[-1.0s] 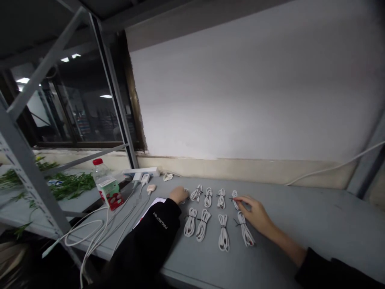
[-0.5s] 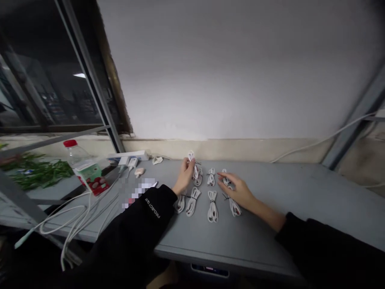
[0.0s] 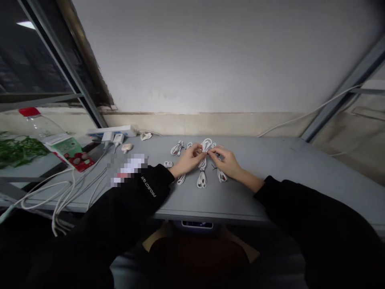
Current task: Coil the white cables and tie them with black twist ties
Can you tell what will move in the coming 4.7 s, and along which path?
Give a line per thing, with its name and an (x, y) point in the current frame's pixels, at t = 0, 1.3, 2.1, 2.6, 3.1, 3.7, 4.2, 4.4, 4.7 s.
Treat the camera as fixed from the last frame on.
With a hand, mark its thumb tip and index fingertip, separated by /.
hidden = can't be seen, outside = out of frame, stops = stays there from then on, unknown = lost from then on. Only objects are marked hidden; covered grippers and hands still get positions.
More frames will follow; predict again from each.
coiled white cable: (205, 150) (196, 123) (205, 143) (189, 126) (203, 145) (205, 153) stops
black twist tie: hidden hidden hidden (190, 126) (203, 146) (205, 153) stops
left hand: (207, 152)/(204, 151) (198, 124)/(194, 124) (204, 143)/(201, 137) (344, 216)/(368, 215) (245, 178)/(247, 168) (209, 154)/(204, 157) (205, 147)/(199, 155) (209, 148)/(203, 157) (210, 149)/(201, 158)
right hand: (208, 152)/(207, 156) (200, 129)/(204, 138) (210, 141)/(208, 145) (193, 124)/(193, 130) (207, 143)/(206, 147) (210, 150)/(209, 155) (207, 155)/(203, 151) (207, 155)/(204, 154) (207, 153)/(206, 157)

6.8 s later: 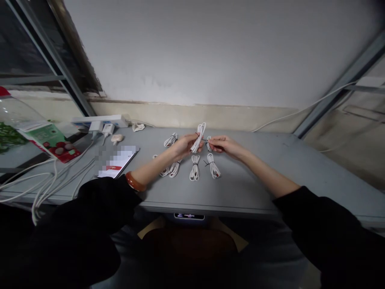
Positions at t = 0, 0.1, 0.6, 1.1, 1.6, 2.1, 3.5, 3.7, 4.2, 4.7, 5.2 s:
coiled white cable: (199, 137) (198, 137) (197, 140) (191, 139) (168, 129) (147, 148) (151, 145) stops
black twist tie: (205, 140) (205, 140) (205, 141) (203, 143) (204, 133) (203, 135) (227, 141) (228, 141) (230, 140) (234, 137) (234, 137)
left hand: (201, 133)/(202, 138) (200, 136)/(202, 139) (200, 135)/(200, 140) (196, 129)/(196, 139) (173, 133)/(169, 136) (157, 146)/(154, 146) (161, 141)/(161, 130) (164, 137)/(164, 127) (174, 141)/(169, 136) (155, 133)/(152, 132) (144, 126)/(134, 127)
right hand: (207, 141)/(212, 148) (208, 141)/(213, 148) (203, 142)/(203, 145) (205, 143)/(210, 149) (209, 138)/(212, 143) (209, 140)/(213, 144) (233, 139)/(231, 142) (234, 139)/(232, 141) (212, 121)/(209, 123) (212, 129)/(209, 130) (207, 131)/(204, 132)

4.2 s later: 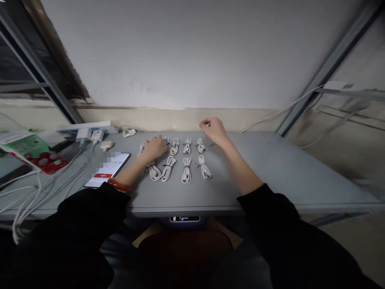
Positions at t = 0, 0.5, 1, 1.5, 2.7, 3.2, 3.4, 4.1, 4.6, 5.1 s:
crumpled white tissue: (129, 132) (129, 132) (129, 132) (130, 131) (234, 176) (232, 177) (228, 178) (315, 176) (243, 166) (313, 169)
left hand: (167, 145)/(162, 140) (147, 138)/(144, 137) (136, 131)/(125, 133) (140, 125)/(127, 131) (224, 176)/(224, 182) (222, 188)/(223, 187) (221, 180)/(219, 181) (187, 150)/(188, 155) (169, 138)/(172, 141) (156, 133)/(159, 135)
right hand: (202, 124)/(199, 126) (203, 131)/(200, 133) (198, 134)/(195, 135) (194, 134)/(192, 136) (236, 164)/(233, 166) (233, 181)/(227, 179) (231, 181)/(226, 181) (319, 180)/(323, 185) (247, 166)/(244, 171) (314, 169)/(319, 178)

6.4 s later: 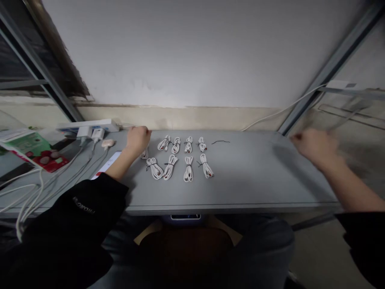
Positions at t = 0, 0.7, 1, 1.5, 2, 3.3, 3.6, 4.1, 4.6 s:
coiled white cable: (164, 143) (167, 142) (168, 137) (190, 138) (187, 140) (164, 144) (164, 145) (161, 146) (161, 146)
black twist tie: (166, 141) (168, 140) (168, 137) (188, 140) (189, 143) (214, 133) (213, 137) stops
left hand: (150, 131)/(148, 135) (167, 141)/(160, 142) (165, 140)/(166, 139) (188, 142)/(189, 138) (184, 143)/(188, 140) (166, 145)/(165, 140) (166, 146)/(162, 138) (162, 141)/(158, 135) unknown

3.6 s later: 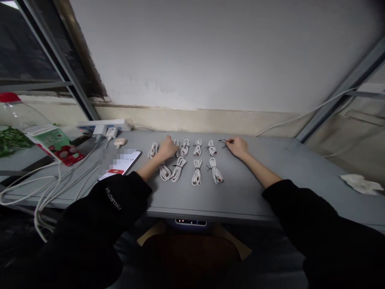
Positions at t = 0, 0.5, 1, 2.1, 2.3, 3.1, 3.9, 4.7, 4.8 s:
coiled white cable: (185, 148) (185, 148) (185, 148) (185, 148) (187, 144) (205, 139) (188, 133) (187, 144) (187, 144)
black twist tie: (185, 146) (185, 146) (185, 146) hidden hidden (203, 140) (224, 127) (232, 140) (233, 142)
right hand: (226, 142)/(225, 143) (229, 144)/(228, 141) (229, 145)/(228, 140) (226, 140)/(222, 136) (223, 141)/(218, 136) (204, 144)/(204, 142) (226, 131)/(225, 132) unknown

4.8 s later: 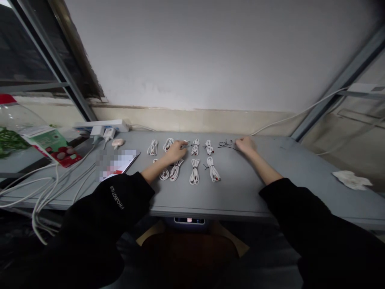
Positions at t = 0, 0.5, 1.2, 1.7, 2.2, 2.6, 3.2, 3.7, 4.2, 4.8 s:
coiled white cable: (196, 148) (196, 148) (196, 148) (196, 138) (190, 137) (197, 141) (198, 143) (199, 143) (199, 141) (200, 139)
left hand: (185, 149)/(188, 145) (186, 152)/(189, 147) (187, 148)/(189, 144) (189, 139)/(191, 142) (193, 138)/(198, 137) (196, 146)/(201, 143) (195, 150)/(200, 147) (194, 149)/(199, 142) (195, 148)/(201, 139) (196, 146)/(201, 137)
right hand: (238, 143)/(235, 144) (221, 139)/(218, 137) (197, 152)/(193, 151) (201, 148)/(196, 140) (197, 153)/(191, 145) (197, 149)/(196, 145) (196, 149)/(200, 142) (200, 146)/(198, 144) (197, 147)/(198, 146) (201, 142)/(200, 144)

